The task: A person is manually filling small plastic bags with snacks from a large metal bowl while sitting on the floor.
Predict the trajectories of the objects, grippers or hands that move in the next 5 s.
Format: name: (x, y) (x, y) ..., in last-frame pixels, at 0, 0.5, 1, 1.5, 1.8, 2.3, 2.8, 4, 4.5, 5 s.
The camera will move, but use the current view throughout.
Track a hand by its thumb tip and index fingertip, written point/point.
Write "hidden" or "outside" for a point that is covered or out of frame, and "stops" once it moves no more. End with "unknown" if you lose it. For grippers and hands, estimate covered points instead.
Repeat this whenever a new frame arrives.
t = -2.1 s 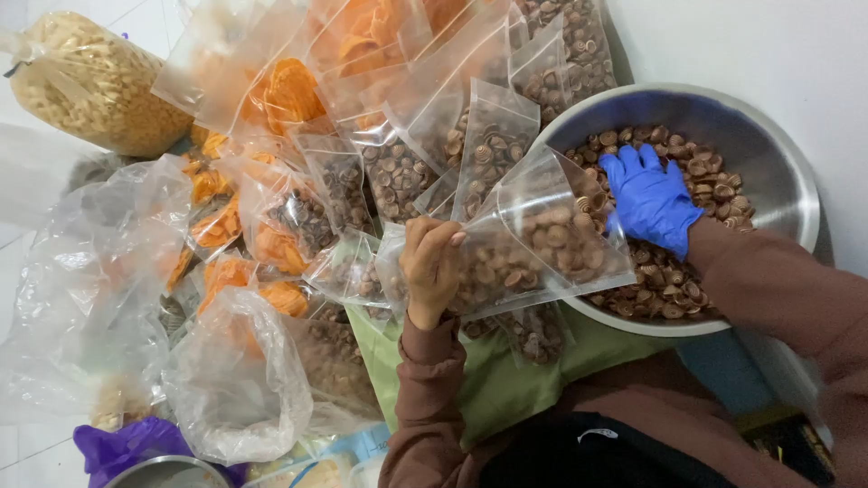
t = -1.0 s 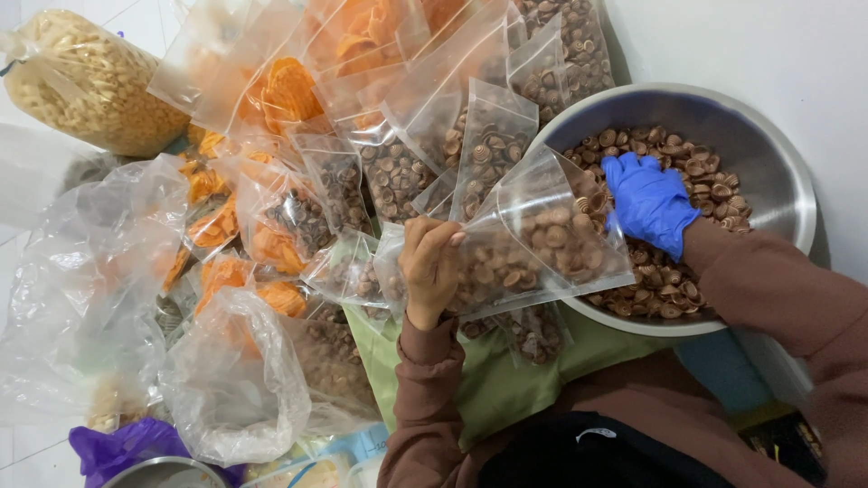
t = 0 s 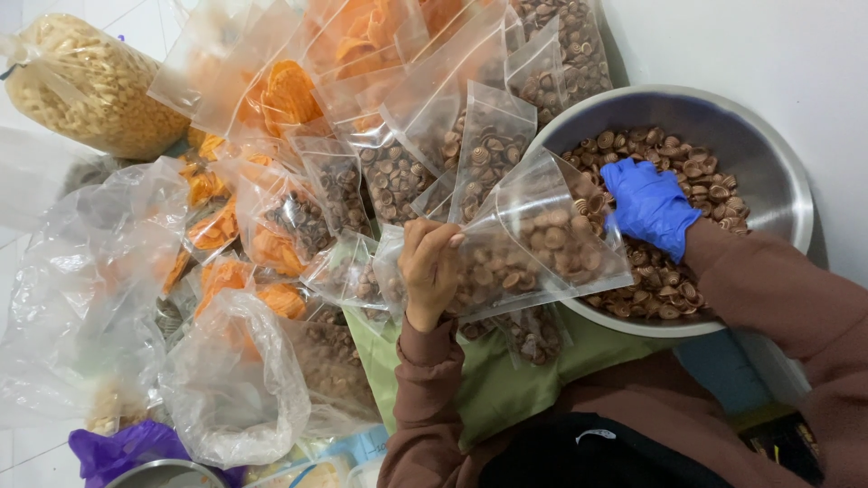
handful of brown spiral snacks: hidden hidden hidden hidden hidden hidden hidden (614, 177) (623, 159) (630, 166)
right hand: (605, 218)/(615, 188) (603, 213)/(616, 185) (599, 214)/(614, 186) (603, 213)/(614, 189) (604, 212)/(612, 188) (605, 213)/(611, 190) (597, 215)/(609, 192) (605, 161)/(605, 153) (671, 107)/(617, 125) (663, 120)/(628, 134)

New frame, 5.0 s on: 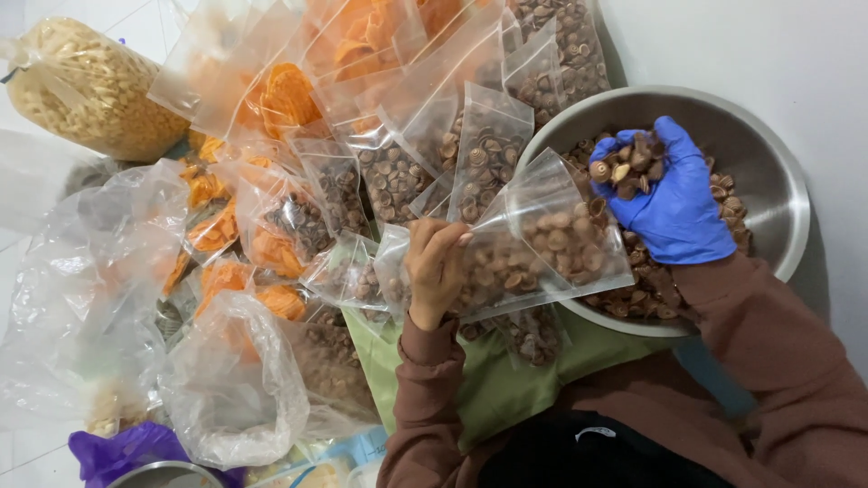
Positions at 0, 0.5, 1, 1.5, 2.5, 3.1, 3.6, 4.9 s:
clear zip bag of brown snacks: (515, 247) (517, 244) (516, 245) (517, 245) (516, 244) (516, 244) (511, 242) (415, 225)
handful of brown spiral snacks: (629, 164) (633, 168) (627, 175) (627, 177) (620, 183) (603, 203) hidden hidden
left hand: (462, 231)/(467, 231) (466, 233)/(469, 229) (465, 232)/(469, 231) (466, 233)/(469, 230) (466, 233)/(469, 230) (470, 230)/(474, 226) (453, 230)/(460, 226) (330, 237)/(344, 239)
right hand: (662, 118)/(627, 132) (665, 118)/(641, 135) (656, 124)/(632, 142) (655, 125)/(631, 142) (639, 135)/(609, 141) (659, 150)/(609, 127) (687, 170)/(583, 126) (564, 212)/(565, 157)

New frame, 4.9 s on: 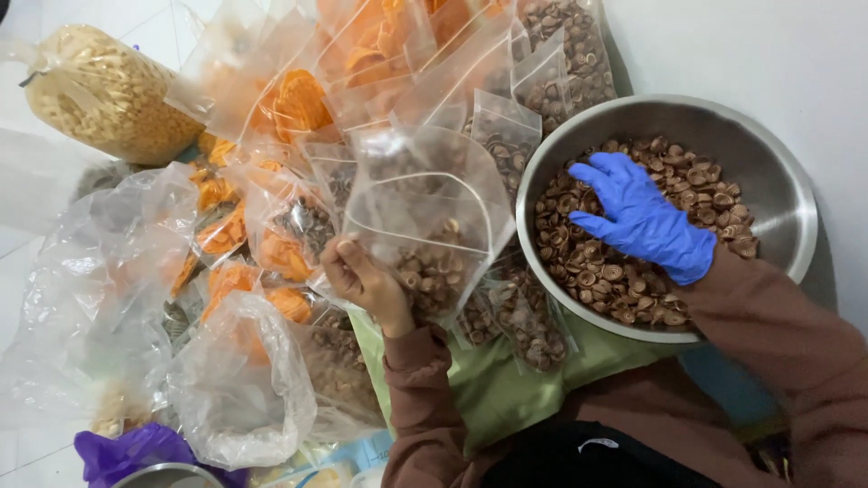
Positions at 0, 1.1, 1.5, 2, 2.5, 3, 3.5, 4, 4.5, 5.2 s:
clear zip bag of brown snacks: (423, 230) (490, 234) (490, 234) (495, 236) (495, 236) (492, 237) (494, 236) (494, 237) (493, 237) (503, 239)
handful of brown spiral snacks: hidden hidden hidden hidden hidden hidden hidden hidden (604, 169) (618, 144)
left hand: (339, 241)/(353, 243) (421, 228)/(430, 226) (418, 228)/(429, 225) (431, 226)/(442, 225) (431, 227)/(442, 225) (428, 228)/(438, 226) (429, 228)/(440, 226) (428, 228)/(439, 225) (428, 228)/(438, 224) (445, 228)/(454, 229)
right hand: (570, 219)/(571, 165) (577, 229)/(572, 164) (576, 231)/(567, 164) (558, 241)/(558, 190) (561, 250)/(559, 196) (549, 222)/(566, 179) (564, 219)/(570, 193) (576, 211)/(572, 190) (577, 194)/(582, 171) (642, 109)/(614, 109)

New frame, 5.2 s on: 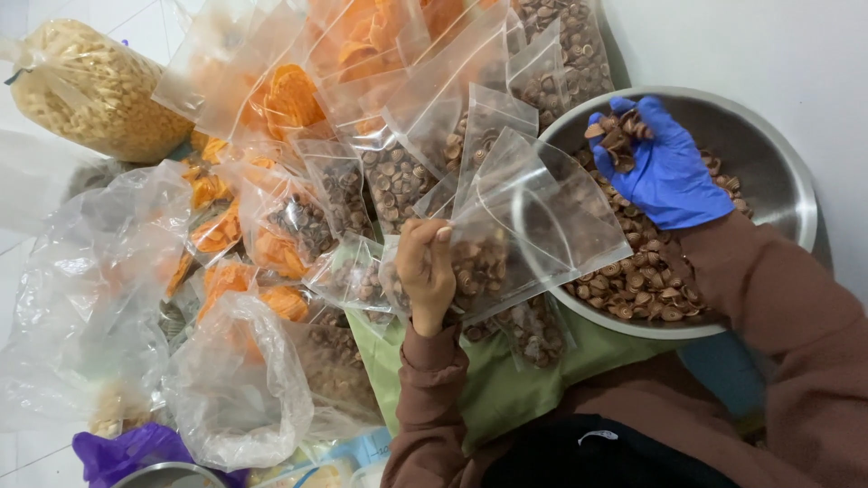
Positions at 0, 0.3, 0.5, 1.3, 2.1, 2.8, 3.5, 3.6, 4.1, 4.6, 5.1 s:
handful of brown spiral snacks: (618, 137) (615, 146) (611, 151) (611, 156) (619, 158) (620, 164) stops
right hand: (642, 101)/(614, 101) (652, 104)/(608, 109) (637, 110)/(604, 108) (637, 111)/(604, 107) (646, 110)/(608, 110) (644, 109)/(605, 111) (631, 114)/(603, 116) (630, 118)/(605, 117) (628, 117)/(602, 116) (622, 119)/(603, 116) (613, 104)/(607, 116)

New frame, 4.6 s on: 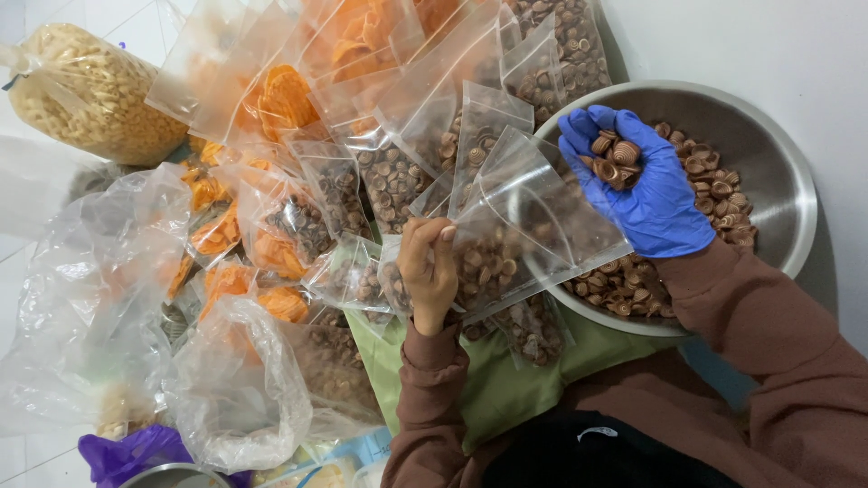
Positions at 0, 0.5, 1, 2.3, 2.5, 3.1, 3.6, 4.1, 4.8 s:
right hand: (615, 114)/(597, 111) (606, 99)/(600, 111) (602, 125)/(592, 98) (628, 115)/(566, 97) (613, 115)/(566, 97) (585, 122)/(547, 101) (574, 138)/(545, 114) (560, 150)/(540, 120) (581, 128)/(550, 115)

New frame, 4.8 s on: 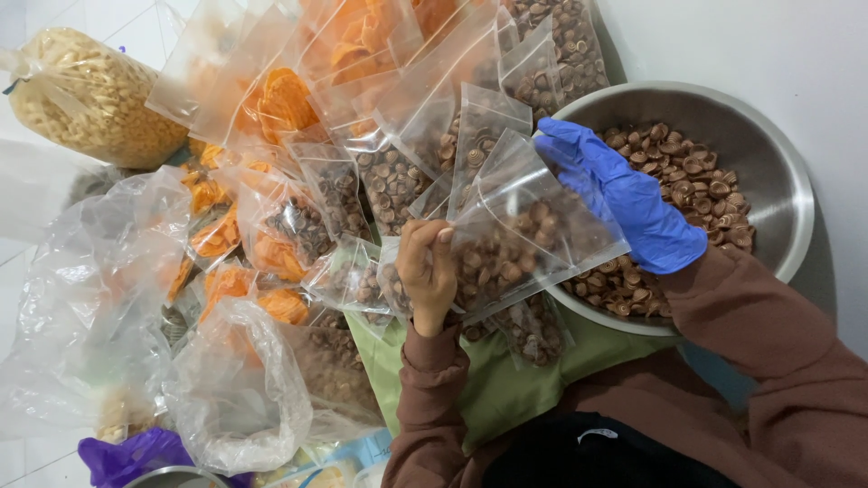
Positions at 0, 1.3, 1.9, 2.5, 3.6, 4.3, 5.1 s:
right hand: (580, 130)/(549, 117) (621, 207)/(653, 140) (611, 199)/(634, 139) (599, 209)/(617, 154) (602, 224)/(602, 171) (607, 226)/(606, 174) (610, 230)/(603, 178)

